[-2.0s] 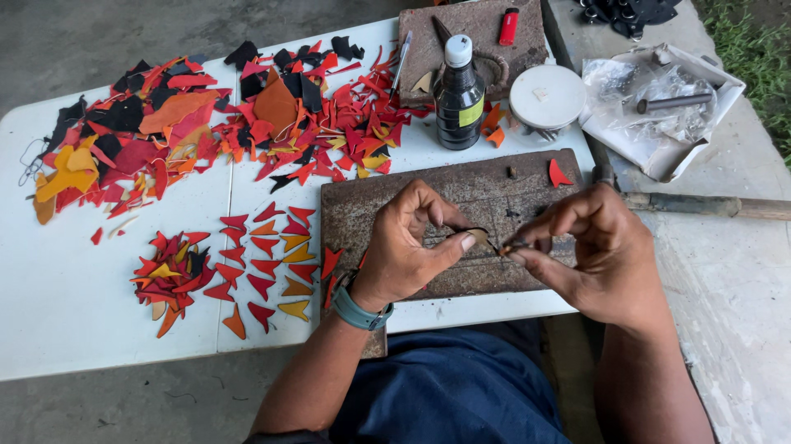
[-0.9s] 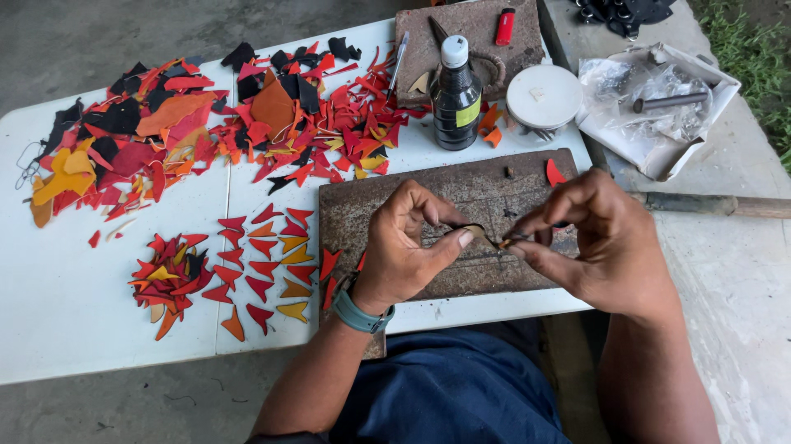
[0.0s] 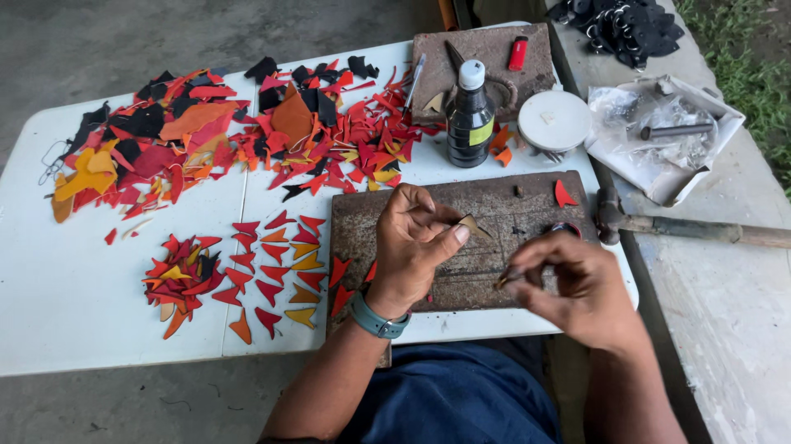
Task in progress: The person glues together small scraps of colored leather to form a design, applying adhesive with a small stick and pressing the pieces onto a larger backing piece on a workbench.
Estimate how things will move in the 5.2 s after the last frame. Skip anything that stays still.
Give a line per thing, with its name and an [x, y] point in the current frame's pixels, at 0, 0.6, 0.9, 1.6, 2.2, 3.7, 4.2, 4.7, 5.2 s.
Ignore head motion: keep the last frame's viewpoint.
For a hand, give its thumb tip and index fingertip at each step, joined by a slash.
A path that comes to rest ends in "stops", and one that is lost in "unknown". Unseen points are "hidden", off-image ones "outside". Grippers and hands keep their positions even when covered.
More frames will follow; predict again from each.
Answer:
small applicator stick: [504, 280] [487, 294] [501, 302] [507, 274] [521, 253] [491, 248] [495, 246] [500, 238] [504, 227]
tan arrow-shaped leather piece: [471, 226] [474, 236] [479, 244] [491, 274] [474, 239] [474, 228] [477, 226] [483, 232] [487, 239]
left hand: [462, 230]/[432, 206] [465, 244]/[438, 215] [469, 252]/[440, 221] [477, 281]/[458, 239] [466, 248]/[457, 220] [464, 237]/[452, 228] [468, 236]/[455, 229] [471, 245]/[459, 239] [475, 253]/[462, 242]
right hand: [510, 292]/[515, 265] [496, 302]/[490, 252] [511, 308]/[502, 265] [523, 281]/[560, 258] [533, 261]/[567, 238] [493, 259]/[534, 246] [499, 257]/[543, 252] [501, 250]/[552, 240] [509, 239]/[558, 229]

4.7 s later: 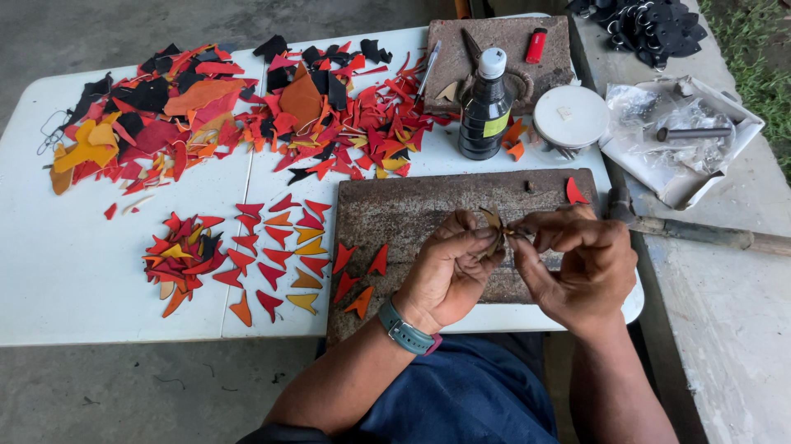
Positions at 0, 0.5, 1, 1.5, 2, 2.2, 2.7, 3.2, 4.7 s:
small applicator stick: [514, 232] [518, 220] [508, 238] [659, 207] [730, 204] [728, 204] [722, 203] [730, 203] [704, 206]
tan arrow-shaped leather piece: [494, 224] [499, 232] [492, 220] [530, 203] [571, 174] [572, 176] [558, 172] [561, 176] [556, 182]
tiny dark cylindrical piece: [529, 186] [529, 186] [529, 186] [529, 186] hidden hidden hidden hidden [516, 154]
left hand: [482, 237]/[470, 231] [486, 245]/[473, 234] [478, 231]/[467, 225] [522, 209]/[497, 186] [563, 179]/[543, 168] [562, 181]/[548, 172] [557, 176]/[539, 153] [554, 186]/[546, 154] [500, 183]/[517, 169]
right hand: [514, 244]/[568, 236] [522, 232]/[575, 225] [511, 250]/[561, 238] [670, 219]/[741, 221] [738, 216]/outside [736, 218]/outside [730, 219]/outside [733, 219]/outside [716, 220]/[780, 229]

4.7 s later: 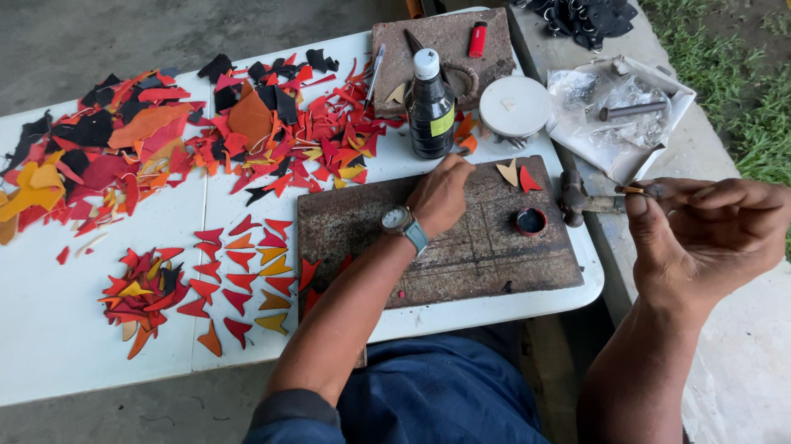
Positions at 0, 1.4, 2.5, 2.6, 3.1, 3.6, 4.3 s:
small applicator stick: [637, 190] [595, 190] [581, 182] [589, 185] [560, 198] [547, 211] [533, 214]
bunch of red, orange and yellow leather pieces: hidden [340, 140] [408, 216] [415, 216] [402, 219] stops
left hand: [455, 182]/[471, 167] [366, 168]/[347, 135] [403, 206]/[401, 203] [406, 226]/[401, 219] [443, 236]/[446, 223] [452, 250]/[453, 245] [455, 260]/[448, 251]
right hand: [648, 203]/[706, 207] [605, 215]/[627, 206] [593, 189]/[615, 180] [598, 192]/[610, 180] [569, 202]/[571, 197] [553, 215]/[552, 205] [539, 221]/[540, 203]

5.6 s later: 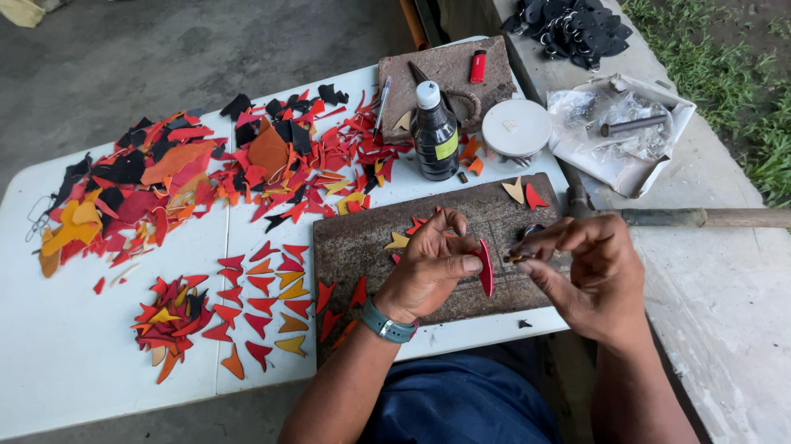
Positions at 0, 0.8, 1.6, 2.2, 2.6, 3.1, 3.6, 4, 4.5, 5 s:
small applicator stick: [517, 258] [540, 240] [505, 257] [498, 251] [501, 248] [497, 252] [489, 261] [488, 267] [489, 259] [490, 242]
crimson arrow-shaped leather piece: [486, 268] [460, 233] [483, 274] [486, 278] [485, 277] [480, 269] [465, 239] [462, 237] [470, 252] [477, 277]
left hand: [471, 262]/[461, 229] [446, 230]/[432, 207] [469, 266]/[457, 233] [474, 272]/[460, 240] [472, 271]/[460, 240] [470, 263]/[455, 234] [456, 236]/[435, 215] [450, 234]/[430, 213] [457, 247]/[442, 222] [464, 271]/[454, 235]
right hand: [530, 268]/[569, 247] [546, 247]/[569, 231] [518, 269]/[549, 235] [509, 258]/[546, 230] [512, 257]/[552, 225] [502, 261]/[538, 233] [493, 271]/[527, 246] [494, 275]/[531, 255] [494, 269]/[533, 247] [499, 251]/[535, 228]

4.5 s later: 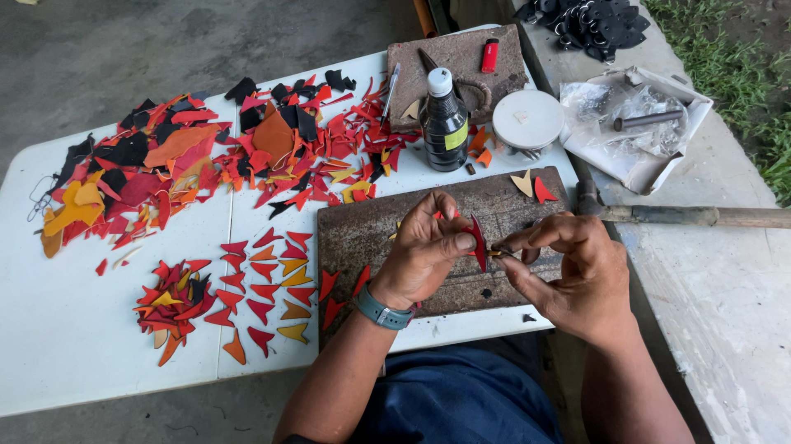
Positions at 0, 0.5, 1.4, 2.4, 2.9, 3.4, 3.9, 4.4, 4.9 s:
small applicator stick: [498, 252] [499, 234] [492, 273] [489, 263] [499, 255] [511, 249] [485, 268] [485, 260] [497, 235]
crimson arrow-shaped leather piece: [478, 244] [485, 270] [471, 220] [466, 251] [474, 255] [465, 249] [461, 237] [467, 244] [468, 259]
left hand: [465, 239]/[449, 214] [472, 263]/[462, 226] [461, 224]/[438, 192] [457, 257]/[432, 223] [470, 271]/[446, 240] [454, 246]/[435, 221] [447, 239]/[435, 223] [454, 241]/[442, 226] [456, 259]/[446, 236]
right hand: [503, 262]/[544, 239] [508, 244]/[546, 221] [497, 285]/[491, 235] [491, 274]/[493, 250] [508, 261]/[534, 229] [518, 257]/[517, 240] [497, 280]/[525, 253] [492, 273]/[535, 249] [505, 244]/[555, 224]

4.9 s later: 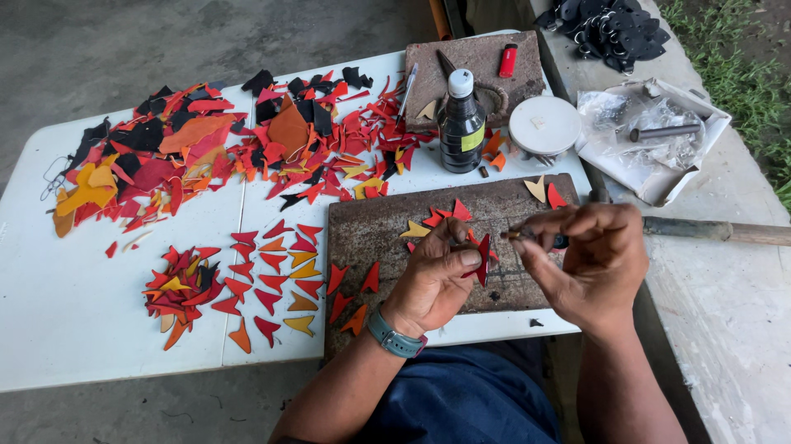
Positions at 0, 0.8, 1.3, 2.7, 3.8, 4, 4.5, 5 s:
small applicator stick: [514, 234] [499, 260] [504, 235] [510, 243] [491, 243] [491, 245] [561, 229] [554, 224]
crimson arrow-shaped leather piece: [482, 258] [481, 255] [479, 262] [475, 248] [477, 244] stops
left hand: [471, 257]/[461, 234] [471, 248]/[459, 228] [468, 259]/[458, 238] [460, 242]/[451, 234] stops
right hand: [521, 244]/[575, 226] [502, 274]/[543, 255] [514, 251]/[559, 235] [517, 254]/[554, 227] [497, 252]/[543, 238] [497, 251]/[539, 241] [564, 230]/[578, 206] [556, 225]/[578, 211]

